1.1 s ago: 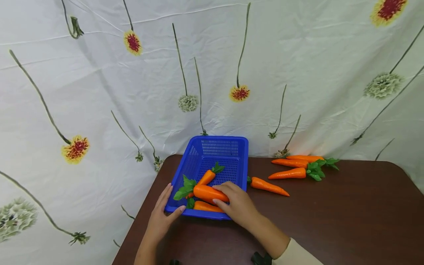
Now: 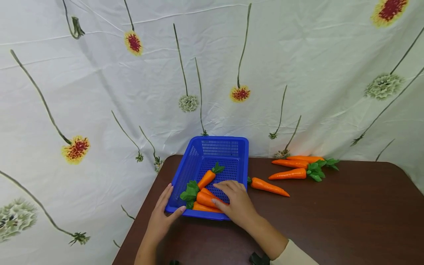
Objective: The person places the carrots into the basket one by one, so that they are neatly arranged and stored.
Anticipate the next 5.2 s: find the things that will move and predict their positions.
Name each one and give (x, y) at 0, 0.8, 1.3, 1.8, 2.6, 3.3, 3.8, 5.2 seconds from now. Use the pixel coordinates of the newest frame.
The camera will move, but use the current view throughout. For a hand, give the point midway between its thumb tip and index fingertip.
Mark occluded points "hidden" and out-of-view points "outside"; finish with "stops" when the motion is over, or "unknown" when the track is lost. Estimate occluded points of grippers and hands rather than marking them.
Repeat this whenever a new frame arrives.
orange toy carrot with green leaves: (268, 186) (268, 186) (268, 186) (268, 186) (267, 186) (267, 186) (269, 184) (272, 171)
right hand: (204, 193) (227, 182) (246, 177) (256, 180) (261, 184) (262, 187) (264, 185) (270, 172)

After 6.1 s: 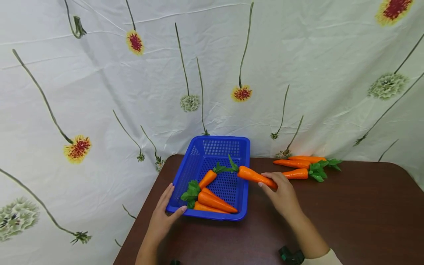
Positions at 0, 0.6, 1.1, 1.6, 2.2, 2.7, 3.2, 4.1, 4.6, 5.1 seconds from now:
orange toy carrot with green leaves: (254, 177) (233, 185) (222, 190) (211, 194) (211, 207) stops
right hand: (251, 179) (231, 188) (219, 192) (209, 196) (209, 194) (219, 188) (228, 184) (252, 176) (264, 174) (278, 172)

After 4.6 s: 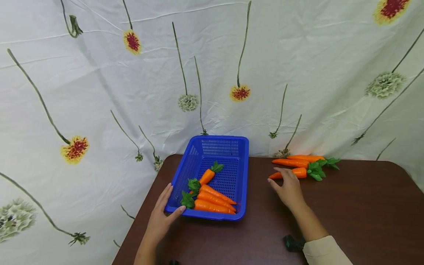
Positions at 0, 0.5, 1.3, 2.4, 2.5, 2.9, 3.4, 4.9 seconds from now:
orange toy carrot with green leaves: (293, 173) (290, 174) (289, 169) (289, 171) (288, 171) (287, 168) (282, 166) (242, 180)
right hand: (263, 174) (277, 172) (288, 174) (287, 174) (287, 174) (286, 172) (282, 171) (243, 185)

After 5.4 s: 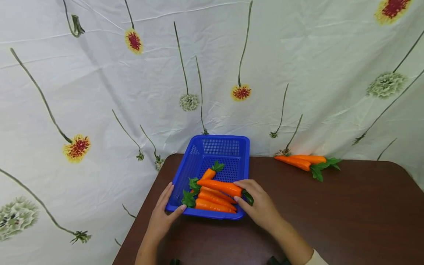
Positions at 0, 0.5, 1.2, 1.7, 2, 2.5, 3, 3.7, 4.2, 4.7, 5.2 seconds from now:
orange toy carrot with green leaves: (224, 187) (210, 192) (204, 192) (208, 197) (211, 191) stops
right hand: (225, 191) (211, 194) (205, 195) (206, 195) (208, 194) (220, 186) (235, 180) (262, 172) (276, 170) (290, 163) (291, 162)

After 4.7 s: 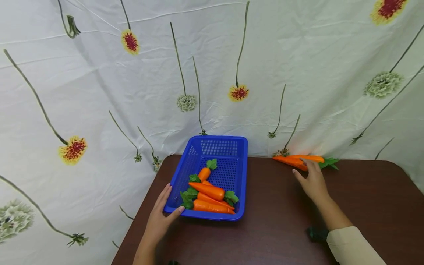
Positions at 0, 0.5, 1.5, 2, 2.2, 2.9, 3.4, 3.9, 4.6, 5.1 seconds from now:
orange toy carrot with green leaves: (293, 162) (293, 162) (294, 165) (295, 166) (296, 166) (294, 161) (288, 162) (279, 164) (257, 168) (241, 173)
right hand: (288, 164) (289, 163) (292, 166) (295, 168) (295, 168) (293, 166) (288, 166) (279, 168) (258, 172) (242, 177)

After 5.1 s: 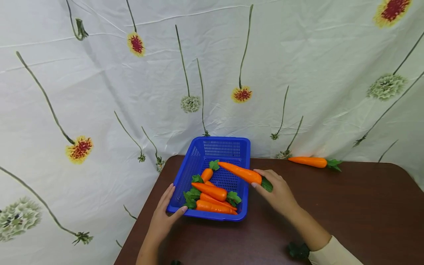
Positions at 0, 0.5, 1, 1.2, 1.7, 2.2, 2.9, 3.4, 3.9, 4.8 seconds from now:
orange toy carrot with green leaves: (244, 174) (226, 182) (211, 189) (208, 190) (208, 191) (211, 197) stops
right hand: (245, 177) (226, 185) (212, 192) (209, 193) (208, 194) (211, 193) (224, 186) (240, 177) (254, 171) (278, 165)

